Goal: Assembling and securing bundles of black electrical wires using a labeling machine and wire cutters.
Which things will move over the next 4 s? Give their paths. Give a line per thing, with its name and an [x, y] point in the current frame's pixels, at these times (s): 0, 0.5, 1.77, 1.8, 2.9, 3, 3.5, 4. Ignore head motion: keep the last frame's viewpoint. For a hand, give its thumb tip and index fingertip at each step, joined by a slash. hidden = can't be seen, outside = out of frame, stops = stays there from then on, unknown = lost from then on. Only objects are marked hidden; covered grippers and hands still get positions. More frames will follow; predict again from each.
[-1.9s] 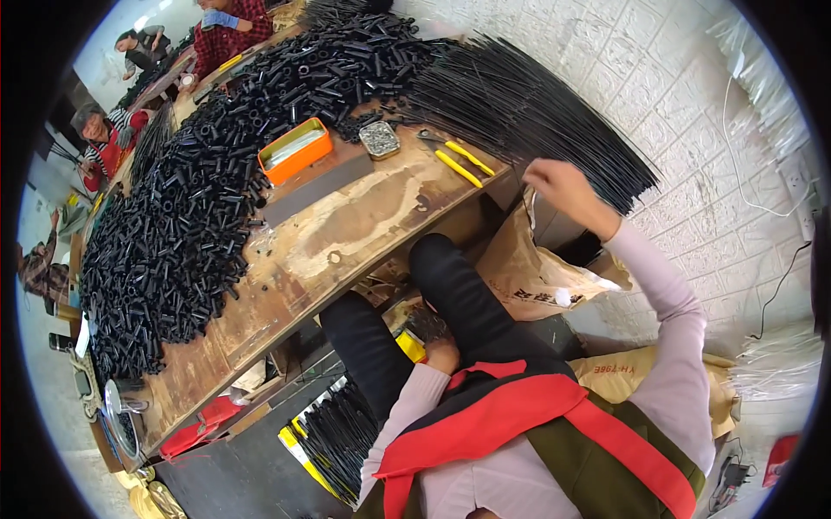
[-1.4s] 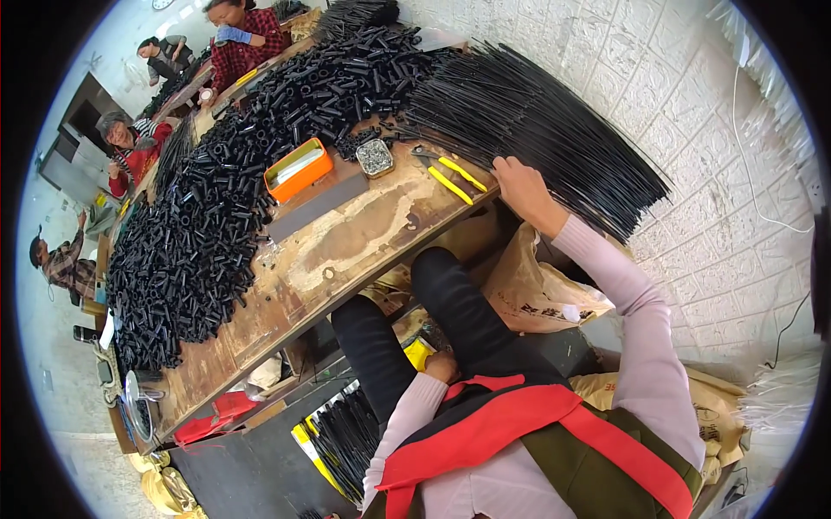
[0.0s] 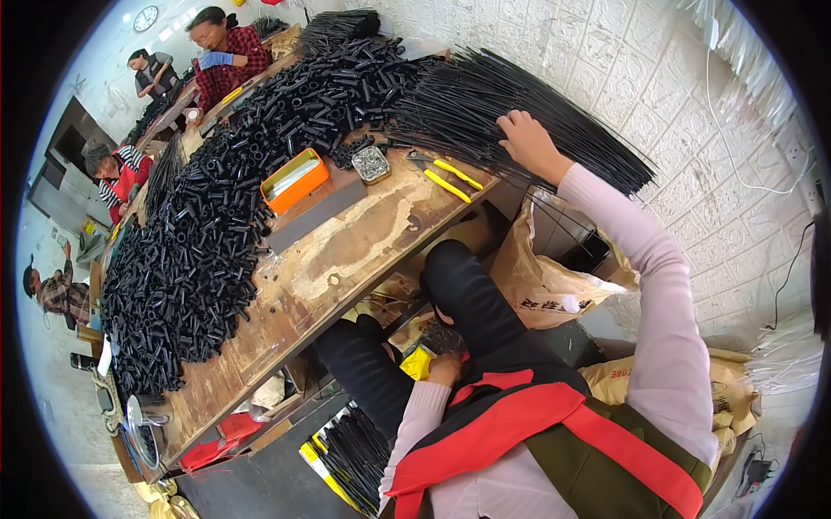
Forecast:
bundle of thin black rods: hidden hidden hidden hidden [497, 107] [476, 75] [361, 89] [302, 259]
left hand: [466, 366]/[455, 364] [463, 364]/[456, 361] [479, 342]/[469, 337] [483, 328]/[473, 322] [490, 175]/[484, 140] [488, 173]/[483, 139] [372, 139]/[374, 131] [330, 305]/[352, 296]
right hand: [499, 141]/[507, 130] [493, 161]/[494, 152] [486, 145]/[495, 141] [485, 144]/[495, 140] [459, 105]/[475, 112] [443, 76]/[463, 81] [323, 35]/[323, 51] [281, 32]/[263, 75]

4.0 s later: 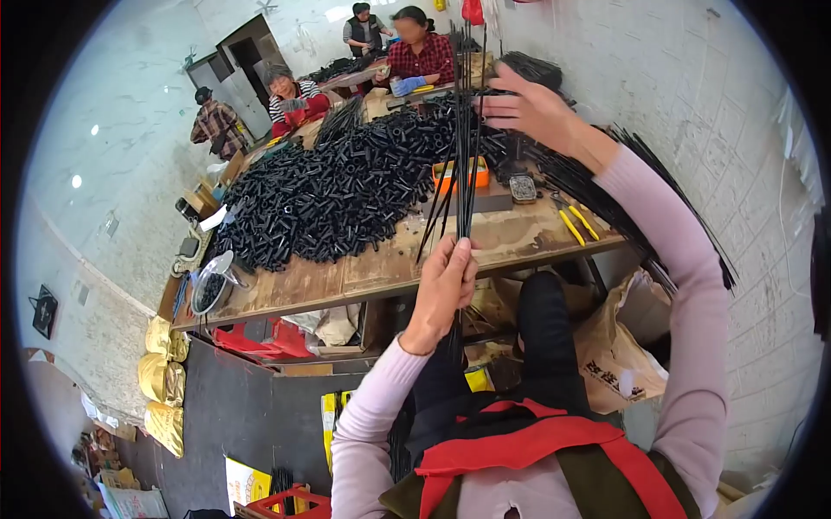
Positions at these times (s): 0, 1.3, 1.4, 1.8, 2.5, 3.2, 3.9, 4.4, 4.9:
bundle of thin black rods: [464, 208] [489, 225] [491, 219] [478, 279] [470, 239] [471, 238] [459, 217] [457, 205] [459, 233]
thin silver wire: hidden hidden hidden hidden hidden hidden hidden [463, 170] [469, 201]
left hand: [466, 244]/[482, 249] [481, 226]/[509, 235] [483, 211]/[507, 218] [450, 234]/[489, 244] [449, 224]/[449, 210] [464, 239]/[466, 224] [463, 248]/[467, 228] [473, 234]/[469, 207] [463, 213]/[465, 203]
right hand: [501, 69]/[480, 89] [475, 174]/[456, 187] [473, 165]/[454, 173] [483, 331]/[474, 329] [465, 277]/[457, 271] [472, 276]/[460, 258] [471, 179]/[475, 179] [468, 162]/[469, 162] [511, 220]/[470, 194]

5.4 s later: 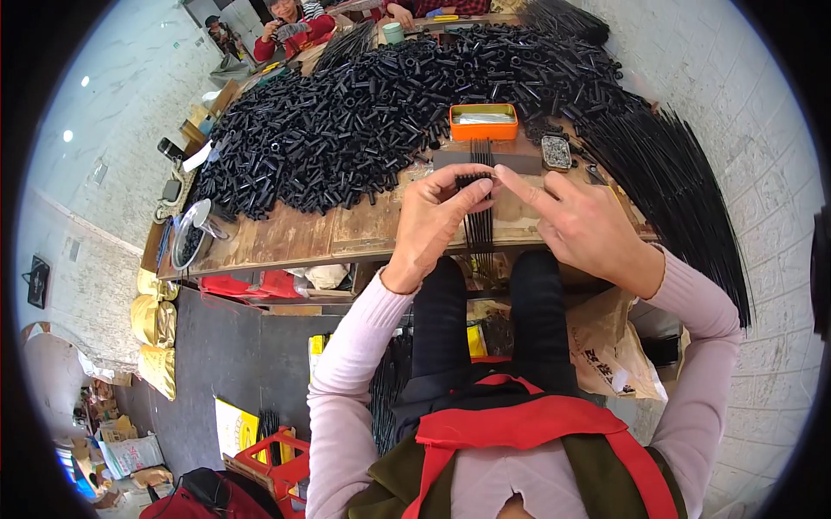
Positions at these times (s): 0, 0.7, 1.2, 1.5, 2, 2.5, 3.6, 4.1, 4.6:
thin silver wire: [496, 176] [497, 179] [498, 179] [484, 182] [489, 223] [494, 266] hidden hidden [466, 244]
thin silver wire: hidden hidden hidden hidden hidden [483, 120] [496, 146] stops
left hand: [487, 183]/[493, 171] [489, 190]/[497, 174] [486, 192]/[492, 173] [497, 218]/[496, 185] [493, 260]/[508, 212] [491, 258]/[506, 214] unknown
right hand: [549, 218]/[504, 169] [552, 193]/[534, 172] [559, 197]/[535, 168] [545, 165]/[517, 138] [514, 142]/[514, 142] [491, 112]/[492, 114] [518, 158]/[507, 150] [520, 157]/[512, 151] [516, 146]/[508, 142]

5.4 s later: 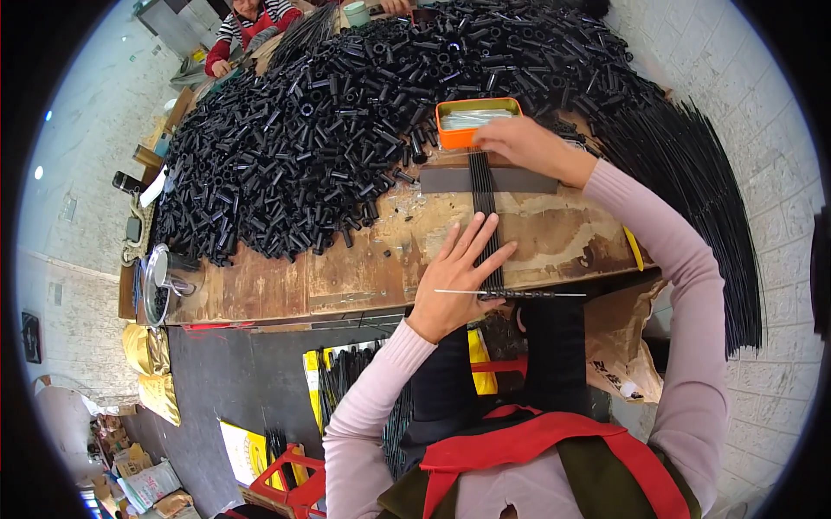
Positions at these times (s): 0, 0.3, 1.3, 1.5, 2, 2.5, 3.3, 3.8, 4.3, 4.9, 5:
bundle of thin black rods: [488, 249] [491, 253] [490, 304] [488, 305] [489, 307] [490, 307] [489, 305] [496, 271] [590, 303] [603, 321] [556, 329]
thin silver wire: [510, 293] [512, 304] [474, 439] [462, 451] [464, 450] [474, 449] [470, 436] hidden hidden hidden hidden
thin silver wire: [470, 153] [478, 155] [482, 170] [479, 171] [478, 172] [478, 171] [478, 171] [491, 176] hidden hidden hidden
thin silver wire: hidden [469, 118] [503, 164] [499, 165] [493, 166] [491, 164] [485, 165] [494, 168] hidden hidden hidden
left hand: [498, 301]/[517, 241] [495, 309]/[521, 248] [474, 295]/[515, 264] [472, 294]/[513, 264] [476, 295]/[514, 263] [475, 294]/[514, 264] [475, 292]/[516, 261] [496, 216]/[500, 200] [568, 358]/[565, 377] [566, 341]/[578, 295] [556, 350]/[555, 312]
right hand: [494, 143]/[492, 139] [480, 119]/[478, 115] [520, 168]/[512, 160] [527, 168]/[513, 161] [526, 169]/[509, 161] [527, 170]/[511, 161] [504, 159]/[497, 148] [487, 334]/[472, 317] [678, 134]/[615, 95] [651, 183]/[615, 226] [594, 267]/[564, 289]

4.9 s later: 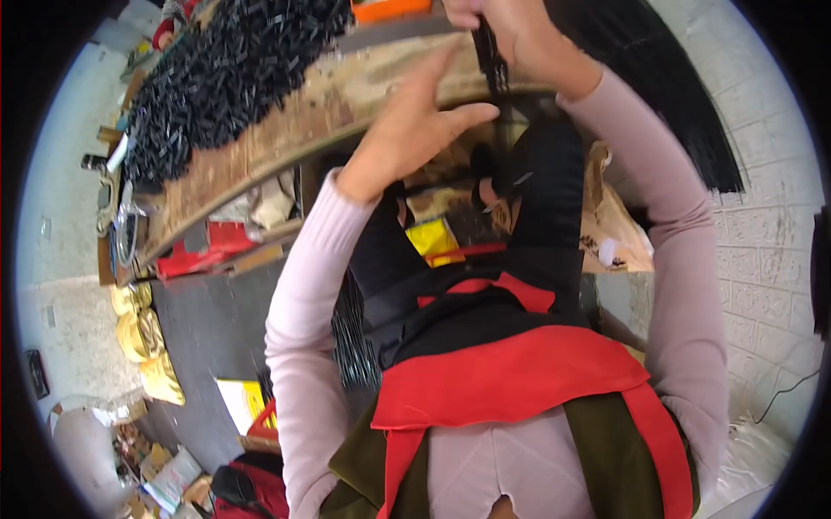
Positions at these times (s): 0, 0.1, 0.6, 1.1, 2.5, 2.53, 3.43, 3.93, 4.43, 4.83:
bundle of thin black rods: [491, 58] [470, 112] [457, 167] [454, 147] [440, 163] [444, 169] [472, 282] stops
narrow black plastic sleeve: hidden hidden hidden hidden [418, 61] [430, 66] [383, 165] [381, 167] [391, 167] [388, 166]
wide black plastic sleeve: hidden hidden hidden hidden [410, 71] [422, 76] [355, 193] stops
left hand: [469, 97]/[463, 50] [486, 149]/[480, 120] [458, 258]/[458, 238] [335, 42]/[336, 44] [445, 87]/[435, 74] [464, 96]/[454, 83] [380, 171]/[389, 163] [377, 178]/[389, 170] [387, 176]/[384, 156] [386, 175]/[392, 166]
right hand: outside [464, 20]/[449, 50] [451, 187]/[442, 190] [440, 133]/[441, 141] [459, 133]/[425, 153] [458, 136]/[424, 156] [434, 218]/[431, 215] [436, 227]/[433, 224] stops

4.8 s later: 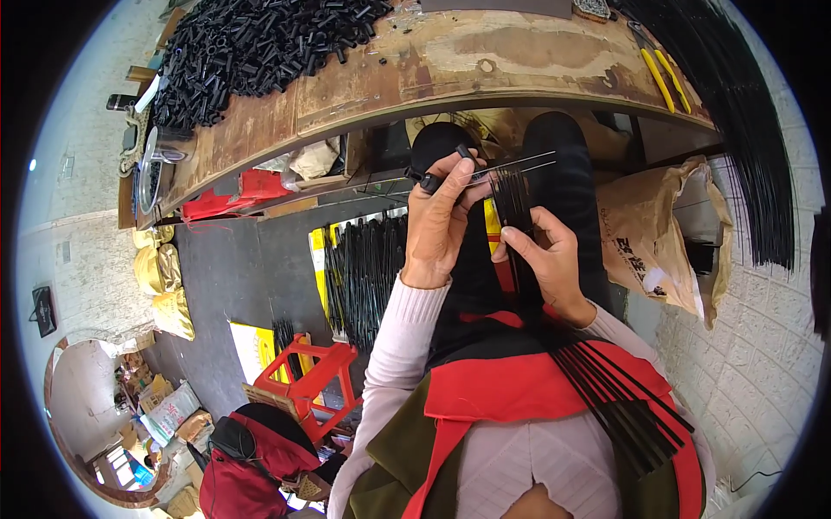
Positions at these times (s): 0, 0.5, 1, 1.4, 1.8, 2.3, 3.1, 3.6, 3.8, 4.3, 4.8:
narrow black plastic sleeve: [465, 154] [471, 157] [471, 158] [473, 161] [478, 166] [483, 161] [485, 162] [477, 165] [485, 169] stops
wide black plastic sleeve: [423, 180] [424, 185] [426, 184] [430, 186] [436, 201] [442, 191] [447, 194] [468, 127] [474, 137] stops
left hand: [461, 165]/[469, 154] [464, 169]/[461, 141] [466, 171]/[472, 157] [467, 174]/[473, 162] [475, 189]/[475, 164] [484, 183]/[482, 162] [480, 186]/[502, 181] [505, 137]/[520, 125] [476, 154]/[494, 132] [477, 152]/[470, 128] [484, 153]/[479, 130]
right hand: [507, 233]/[504, 225] [507, 234]/[503, 224] [507, 235]/[503, 226] [504, 233]/[505, 225] [503, 234]/[505, 228] [511, 211]/[505, 203] [510, 210]/[495, 204] [503, 213]/[484, 184] [507, 214]/[488, 185] stops

